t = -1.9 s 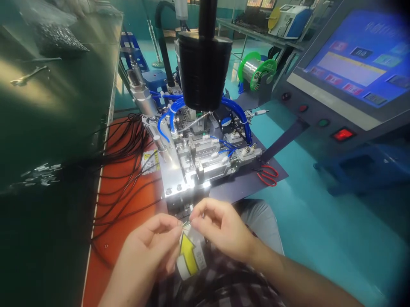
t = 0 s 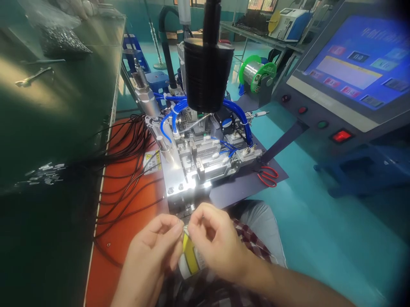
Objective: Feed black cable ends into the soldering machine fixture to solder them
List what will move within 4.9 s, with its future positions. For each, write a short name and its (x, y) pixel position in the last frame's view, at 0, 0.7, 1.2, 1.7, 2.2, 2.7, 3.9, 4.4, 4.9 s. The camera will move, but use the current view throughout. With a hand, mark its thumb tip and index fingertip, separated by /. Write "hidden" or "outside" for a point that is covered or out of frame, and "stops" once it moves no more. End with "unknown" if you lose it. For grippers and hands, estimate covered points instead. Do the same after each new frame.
black cable with stripped end: (185, 227) (187, 226) (188, 227) (192, 226) (190, 223) (188, 225) (184, 224) (186, 224) (189, 219)
left hand: (183, 221)/(179, 234) (184, 221)/(179, 238) (190, 225)/(183, 236) (194, 228)/(188, 239) (189, 220)/(184, 233) (190, 223)/(184, 234) (184, 215)/(181, 230) (190, 218)/(184, 230) (185, 226)/(183, 224)
right hand: (189, 229)/(195, 235) (190, 228)/(194, 230) (199, 231)/(199, 239) (203, 225)/(204, 231) (197, 221)/(198, 227) (193, 225)/(194, 231) (192, 222)/(194, 228) (188, 224)/(192, 229) (196, 215)/(202, 219)

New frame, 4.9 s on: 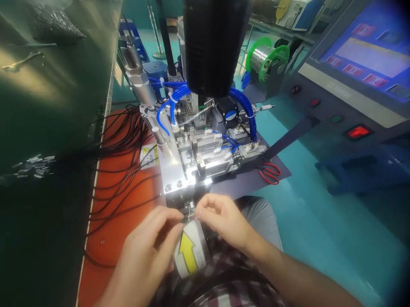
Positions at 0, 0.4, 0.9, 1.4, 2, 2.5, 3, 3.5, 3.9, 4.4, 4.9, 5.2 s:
black cable with stripped end: (187, 217) (191, 208) stops
left hand: (183, 226)/(181, 223) (174, 220)/(188, 212) (175, 219)/(188, 210) (175, 221)/(188, 209) (174, 223)/(188, 209) (176, 222)/(188, 214) (173, 221)/(190, 211) stops
right hand: (195, 214)/(202, 218) (196, 204)/(202, 210) (196, 202)/(201, 208) (196, 201)/(200, 207) (196, 202)/(200, 208) (196, 202)/(198, 206) stops

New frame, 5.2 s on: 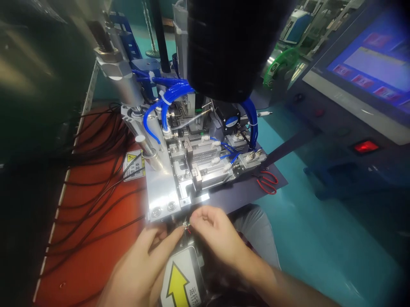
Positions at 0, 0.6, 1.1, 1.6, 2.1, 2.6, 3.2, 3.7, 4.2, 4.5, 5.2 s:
black cable with stripped end: (184, 227) (184, 227) (184, 227) (184, 227) (184, 228) (184, 227) (184, 224) (180, 229) (163, 240) (157, 244) (150, 247)
left hand: (163, 250)/(182, 230) (168, 250)/(181, 233) (167, 249)/(181, 232) (165, 249)/(181, 232) (166, 249)/(179, 231) (162, 251)/(179, 230) (163, 249)/(181, 226) (154, 249)/(174, 234) (141, 259)/(149, 246) (119, 275)/(138, 256) (122, 270)/(120, 263)
right hand: (191, 218)/(192, 226) (186, 218)/(189, 224) (189, 220)/(193, 226) (187, 233)/(190, 241) (196, 229)/(194, 242) (191, 227)/(198, 230) (190, 218)/(195, 230) stops

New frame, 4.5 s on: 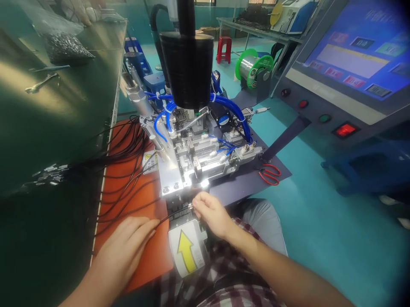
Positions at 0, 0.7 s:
left hand: (144, 236)/(156, 226) (146, 235)/(144, 232)

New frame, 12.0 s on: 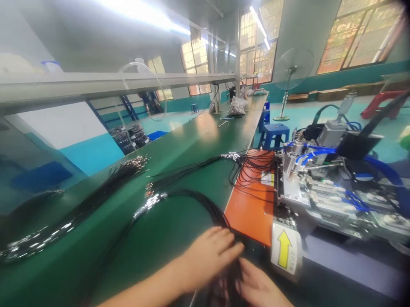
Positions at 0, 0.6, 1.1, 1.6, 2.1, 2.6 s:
black cable with stripped end: hidden (230, 261) (234, 238) (237, 255) (227, 245) (228, 244)
left hand: (225, 262)/(238, 245) (224, 283)/(232, 280) (224, 258)/(235, 249) unknown

